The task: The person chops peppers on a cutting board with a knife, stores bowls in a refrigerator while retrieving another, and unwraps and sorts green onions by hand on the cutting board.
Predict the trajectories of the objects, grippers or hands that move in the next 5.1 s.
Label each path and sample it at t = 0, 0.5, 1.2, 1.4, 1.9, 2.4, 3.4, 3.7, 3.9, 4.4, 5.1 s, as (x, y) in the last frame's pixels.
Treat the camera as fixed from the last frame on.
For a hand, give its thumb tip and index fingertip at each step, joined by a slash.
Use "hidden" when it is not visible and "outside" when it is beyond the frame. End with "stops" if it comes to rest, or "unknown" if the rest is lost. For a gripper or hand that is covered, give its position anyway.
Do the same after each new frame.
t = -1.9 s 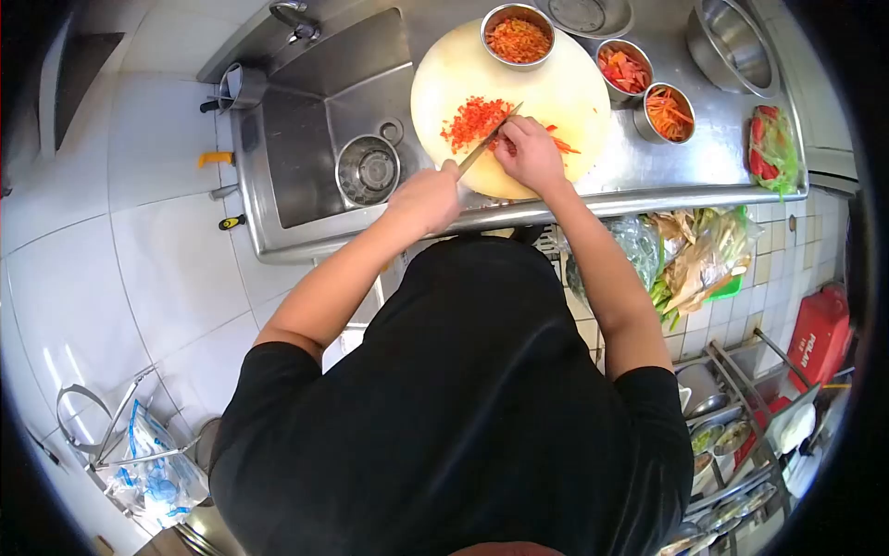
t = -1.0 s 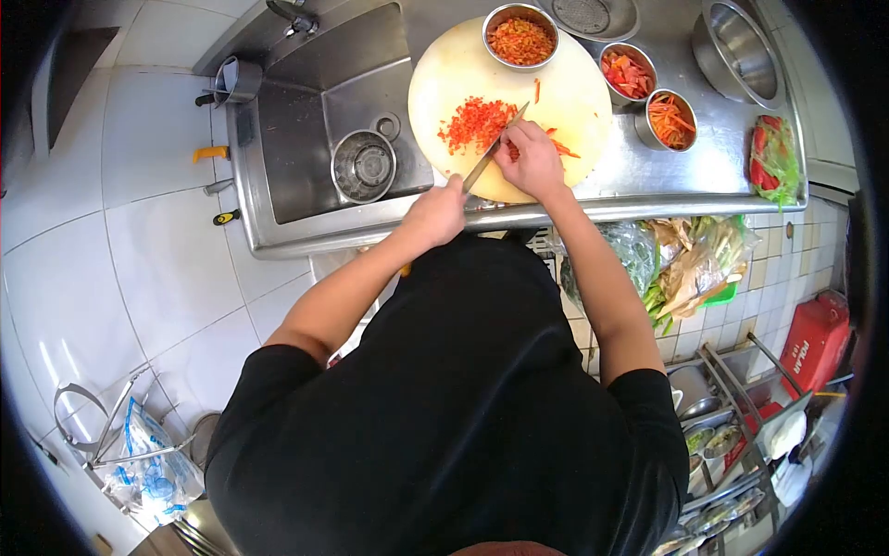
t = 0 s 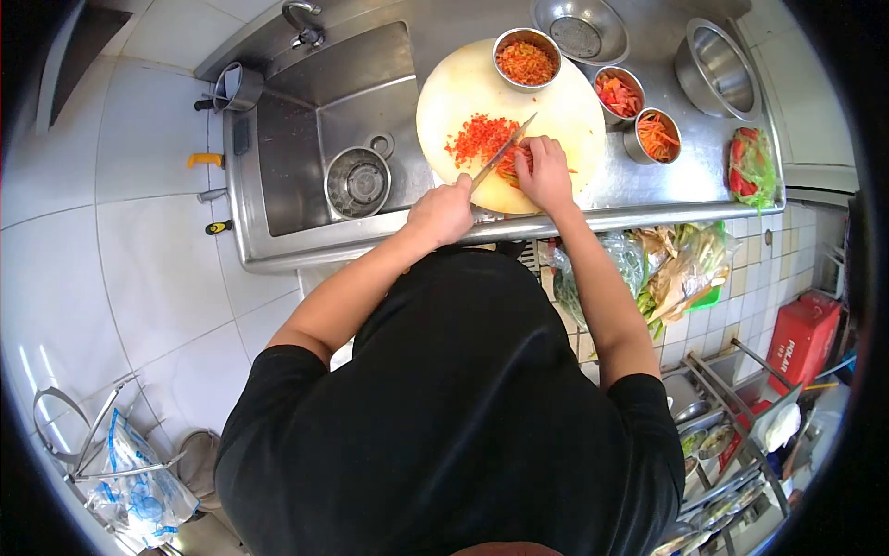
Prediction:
left hand: (468, 198)/(459, 191) (472, 207)/(464, 198) (469, 221)/(459, 213) (487, 203)/(477, 196) (459, 190)/(452, 183) (447, 190)/(446, 179) (444, 191)/(444, 180) (443, 199)/(444, 190) (458, 187)/(455, 177) (472, 186)/(465, 176) (462, 189)/(455, 178)
right hand: (520, 154)/(525, 148) (521, 159)/(521, 154) (524, 159)/(526, 154) (523, 159)/(525, 155) (507, 172)/(527, 142) (499, 177)/(537, 139) (517, 155)/(520, 150) (516, 155)/(521, 150) (516, 153)/(521, 150) (520, 155)/(523, 151) (528, 160)/(531, 157)

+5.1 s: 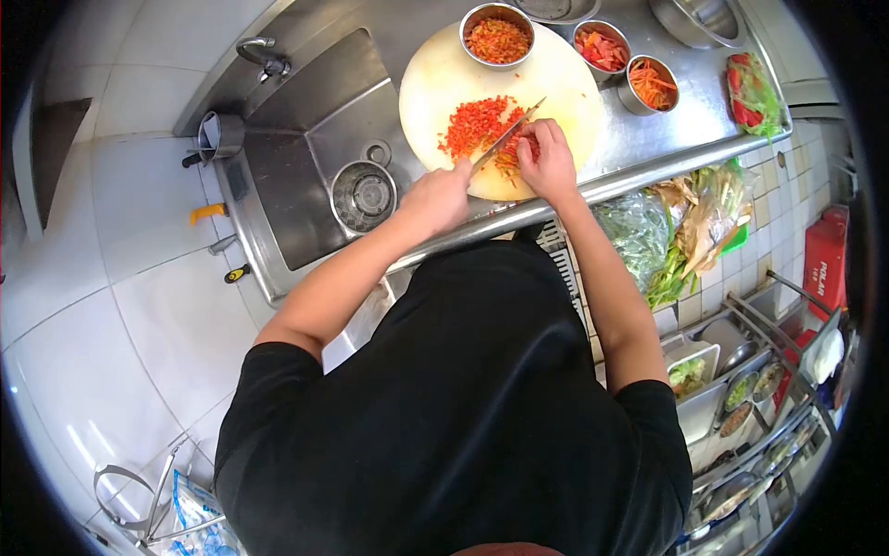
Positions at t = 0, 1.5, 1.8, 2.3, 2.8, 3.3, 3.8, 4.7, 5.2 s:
yellow-handled chef's knife: (482, 161) (493, 167) (484, 184) (499, 159) (506, 163) (497, 167) (492, 176) (502, 183) (507, 183)
bunch of red pepper strips: (518, 153) (523, 158) (530, 157) (530, 157) (529, 163) (527, 164) (532, 165) stops
left hand: (464, 188)/(454, 178) (476, 195)/(468, 186) (461, 220)/(457, 207) (482, 186)/(473, 176) (490, 194)/(482, 183) (483, 190)/(474, 181) (475, 200)/(466, 192) (488, 207)/(480, 196) (493, 206)/(484, 197)
right hand: (525, 142)/(527, 137) (523, 155)/(527, 146) (526, 154)/(529, 149) (531, 153)/(536, 145) (524, 171)/(533, 149) (518, 176)/(533, 149) (527, 164)/(530, 159) (533, 166)/(536, 164) (537, 169)/(541, 160)

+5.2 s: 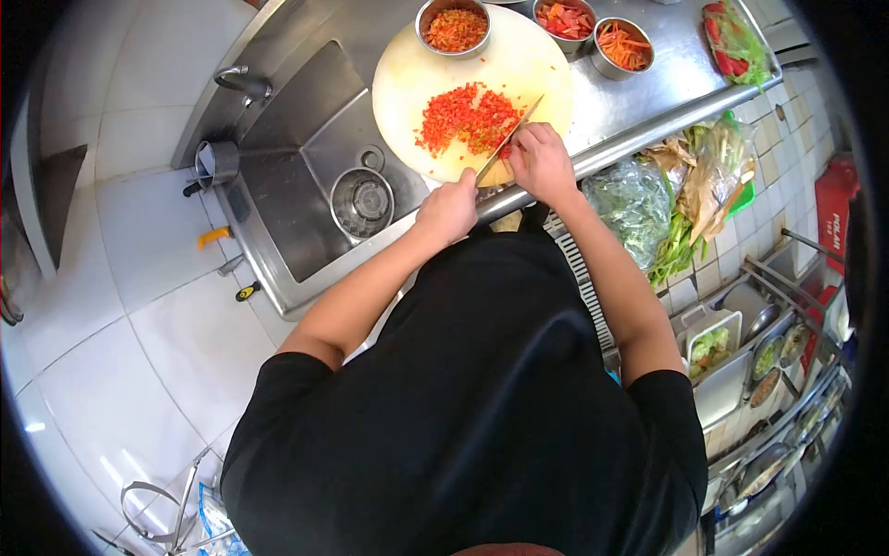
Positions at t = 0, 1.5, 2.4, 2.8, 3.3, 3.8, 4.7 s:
yellow-handled chef's knife: (486, 168) (464, 160) (465, 171) (466, 165) (464, 182) (475, 178) (486, 175)
left hand: (475, 193)/(466, 186) (453, 186)/(445, 181) (445, 200)/(442, 191) (453, 192)/(444, 187) (449, 211)/(443, 204) (458, 206)/(450, 200) (470, 205)/(463, 198)
right hand: (513, 150)/(517, 140) (497, 161)/(506, 124) (508, 146)/(508, 137) (508, 150)/(513, 132) (519, 144)/(515, 142) (521, 153)/(518, 143) (524, 155)/(524, 152)

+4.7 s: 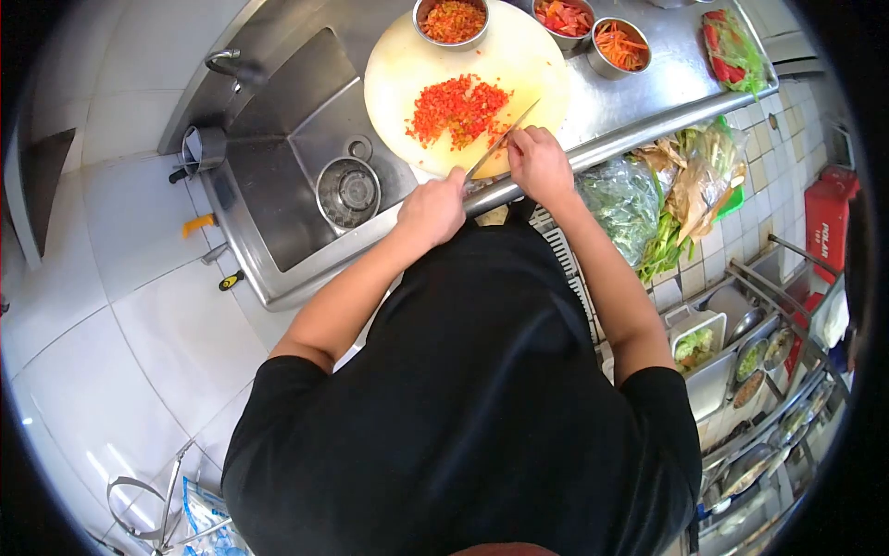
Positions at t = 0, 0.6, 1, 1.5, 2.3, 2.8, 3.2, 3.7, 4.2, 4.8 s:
yellow-handled chef's knife: (476, 167) (457, 154) (452, 173) (470, 161) (482, 167) (411, 151) (342, 153) (405, 152) (424, 173) (427, 158)
pile of diced red pepper: (457, 111) (457, 111) (457, 111) (457, 111) (457, 111) (457, 111) (457, 111) (459, 112) (447, 103) (461, 66)
left hand: (460, 197)/(453, 189) (447, 176)/(439, 170) (440, 198)/(430, 191) (452, 187)/(445, 180) (463, 199)/(459, 190) (393, 177)/(379, 151) (329, 190)/(325, 161) (394, 180)/(396, 166) (423, 182)/(428, 188) (430, 172)/(421, 178)
right hand: (516, 149)/(515, 145) (501, 145)/(505, 135) (500, 144)/(504, 137) (503, 143)/(506, 140) (515, 147)/(516, 144) (464, 145)/(426, 109) (528, 126)/(552, 86) (465, 93)/(496, 67) (422, 111)/(442, 89) (439, 67)/(459, 50)

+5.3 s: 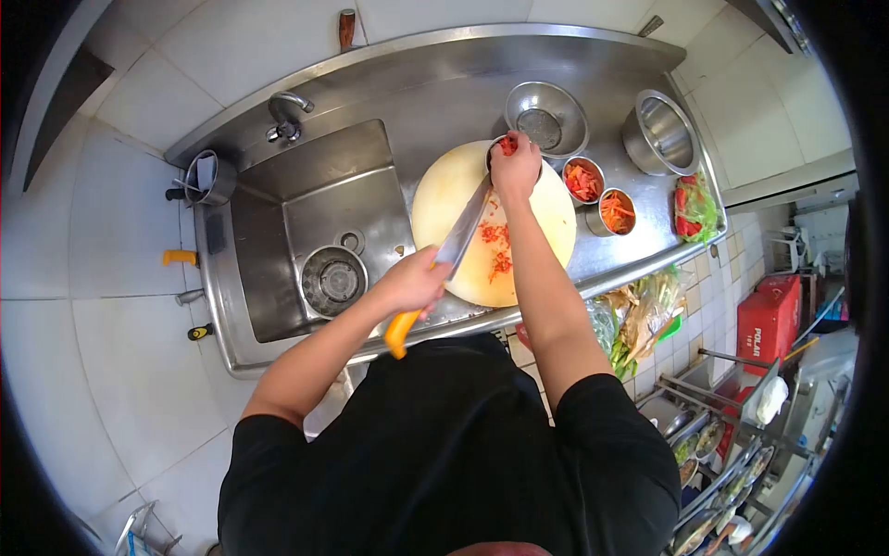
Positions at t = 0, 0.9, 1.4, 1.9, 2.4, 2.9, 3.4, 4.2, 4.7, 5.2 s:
yellow-handled chef's knife: (450, 254) (420, 248) (439, 245) (371, 241) (423, 243) (431, 268) (420, 266) (460, 304) (480, 288) (480, 224)
pile of diced red pepper: (508, 146) (515, 169) stops
left hand: (450, 268)/(447, 272) (397, 265)/(407, 248) (423, 260)/(422, 246) (346, 266)/(344, 245) (411, 266)/(420, 246) (419, 290)/(430, 269) (405, 288)/(412, 267) (458, 312)/(452, 320) (477, 297)/(474, 302) (483, 228)/(482, 233)
right hand: (501, 144)/(509, 138) (517, 223)/(515, 220) (505, 223)/(506, 221) (530, 223)/(532, 220) (525, 241)/(536, 225) (514, 251)/(543, 239) (489, 253)/(515, 233) (497, 240)/(508, 227) (530, 213)/(536, 201) (485, 136)/(500, 130)

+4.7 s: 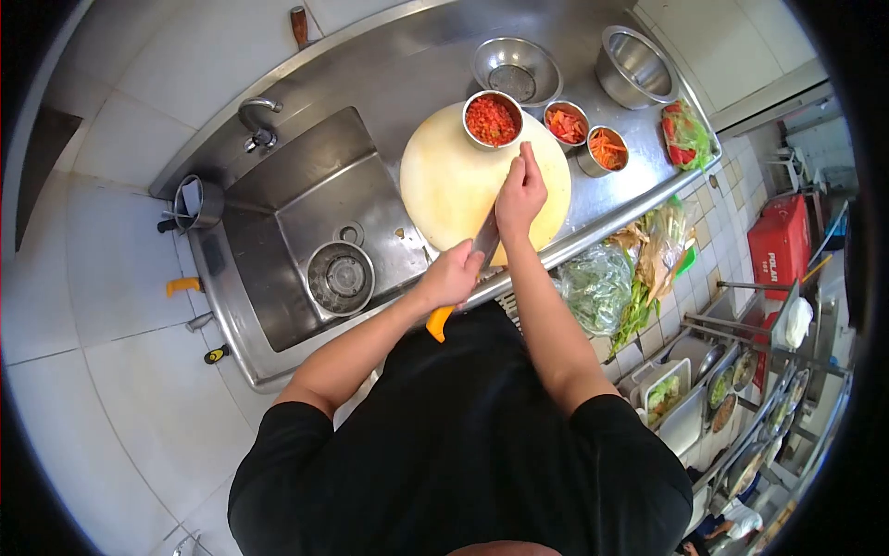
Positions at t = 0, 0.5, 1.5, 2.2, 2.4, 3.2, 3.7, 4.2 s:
yellow-handled chef's knife: (483, 246) (469, 180) (404, 234) (489, 271) (479, 236) (429, 260) (480, 199) (484, 198)
left hand: (481, 255)/(479, 261) (473, 183)/(472, 189) (401, 240)/(403, 252) (485, 277)/(480, 288) (475, 249)/(473, 254) (412, 285)/(416, 271) (473, 222)/(474, 194) (486, 152)/(473, 131)
right hand: (517, 159)/(521, 147) (455, 93)/(470, 85) (504, 200)/(497, 204) (542, 197)/(550, 186) (524, 139)/(527, 126) (480, 78)/(482, 79) (588, 139)/(589, 139) (570, 168)/(569, 168)

